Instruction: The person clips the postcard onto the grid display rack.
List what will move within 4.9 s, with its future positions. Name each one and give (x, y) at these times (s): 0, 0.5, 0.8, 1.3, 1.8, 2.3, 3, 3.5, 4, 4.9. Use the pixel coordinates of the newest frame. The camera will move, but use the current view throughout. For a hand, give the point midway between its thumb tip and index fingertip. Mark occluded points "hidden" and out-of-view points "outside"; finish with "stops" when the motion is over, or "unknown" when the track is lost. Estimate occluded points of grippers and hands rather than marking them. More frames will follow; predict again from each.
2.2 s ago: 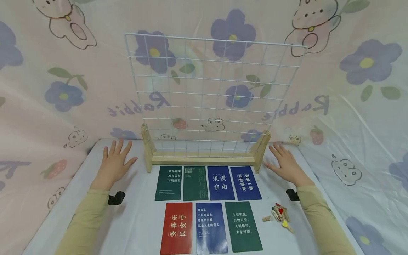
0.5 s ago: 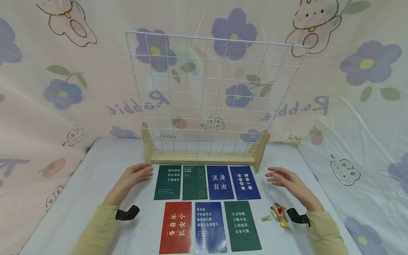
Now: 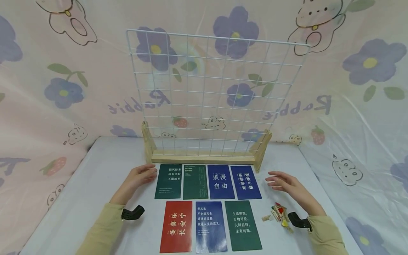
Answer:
left hand: (156, 169) (158, 168) (159, 169) (160, 172) (161, 174) (162, 174) (161, 175) (159, 173) stops
right hand: (274, 177) (271, 179) (270, 180) (270, 179) (269, 179) (270, 177) (272, 178) (279, 185) (283, 196) (278, 204)

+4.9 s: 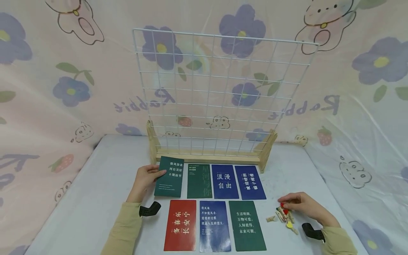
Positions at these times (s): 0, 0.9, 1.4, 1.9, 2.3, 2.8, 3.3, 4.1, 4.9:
dark green postcard with three lines of white text: (169, 176) (172, 174) (174, 170) (173, 163) (168, 147) (169, 131) (172, 120) (168, 103) (167, 84)
wooden clip with red heart: (284, 208) (280, 198) (278, 194) (272, 181) (256, 163) (231, 139) (211, 119) (195, 90) (183, 64)
left hand: (163, 170) (166, 167) (167, 164) (167, 157) (159, 144) (159, 126) (162, 115) (157, 96) (155, 77)
right hand: (283, 205) (280, 196) (279, 192) (275, 178) (258, 162) (235, 139) (213, 116) (197, 86) (186, 58)

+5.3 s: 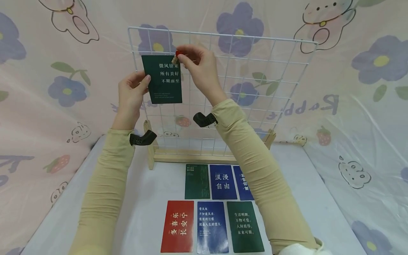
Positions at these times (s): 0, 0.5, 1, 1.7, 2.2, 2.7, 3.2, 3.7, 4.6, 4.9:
wooden clip with red heart: (177, 57) (172, 49) (169, 48) (164, 48) (162, 48) (161, 48) stops
left hand: (151, 73) (149, 70) (149, 69) (148, 68) (147, 67) (148, 67) (146, 66) (147, 66) (142, 70) (138, 74)
right hand: (178, 50) (174, 42) (170, 41) (166, 41) (163, 41) (162, 41) (160, 40) (160, 40) (175, 53) (190, 69)

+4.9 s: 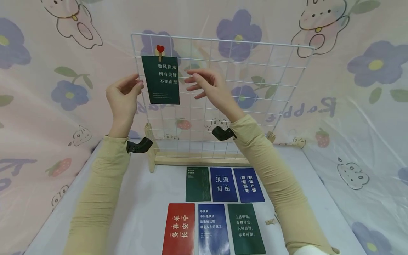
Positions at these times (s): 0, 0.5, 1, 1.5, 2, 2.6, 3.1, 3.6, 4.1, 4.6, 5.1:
left hand: (140, 77) (155, 104) (170, 137) (177, 156) (181, 167) (183, 169) (187, 170) (189, 170) stops
right hand: (191, 73) (226, 103) (253, 125) (269, 150) (274, 171) (276, 185) (276, 188) (277, 190) (277, 195) (278, 202) (275, 211)

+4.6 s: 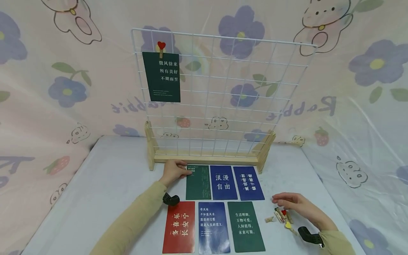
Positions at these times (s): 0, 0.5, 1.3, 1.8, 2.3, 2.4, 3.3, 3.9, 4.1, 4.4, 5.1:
green postcard with faint large characters: (198, 182) (198, 182) (196, 179) (193, 171) (197, 170) (196, 169) (195, 170) (193, 170) stops
wooden clip with pale decoration: (270, 220) (270, 220) (270, 220) (270, 219) (270, 219) (270, 219) (270, 209) (268, 198) (265, 192) (260, 188) (255, 185)
left hand: (190, 169) (190, 170) (188, 167) (186, 159) (189, 157) (189, 156) (187, 157) (185, 157) stops
right hand: (277, 200) (275, 209) (273, 215) (274, 216) (274, 216) (274, 216) (275, 209) (273, 199) (270, 192) (264, 188) (257, 182)

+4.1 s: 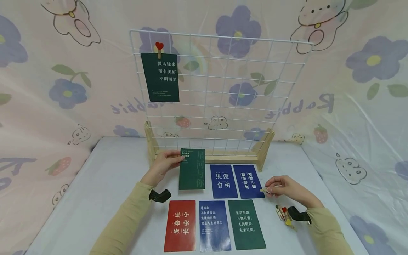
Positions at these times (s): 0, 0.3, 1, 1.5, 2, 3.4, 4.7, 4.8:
green postcard with faint large characters: (192, 169) (192, 169) (191, 169) (193, 168) (194, 166) (196, 155) (199, 132) (200, 130)
wooden clip with pale decoration: (265, 190) (260, 186) (255, 183) (251, 181) (249, 174) (238, 152) (229, 124) (228, 123)
left hand: (184, 156) (183, 156) (183, 157) (185, 155) (185, 154) (185, 143) (186, 119) (187, 117)
right hand: (269, 190) (264, 186) (257, 180) (253, 178) (249, 170) (239, 149) (230, 120) (230, 118)

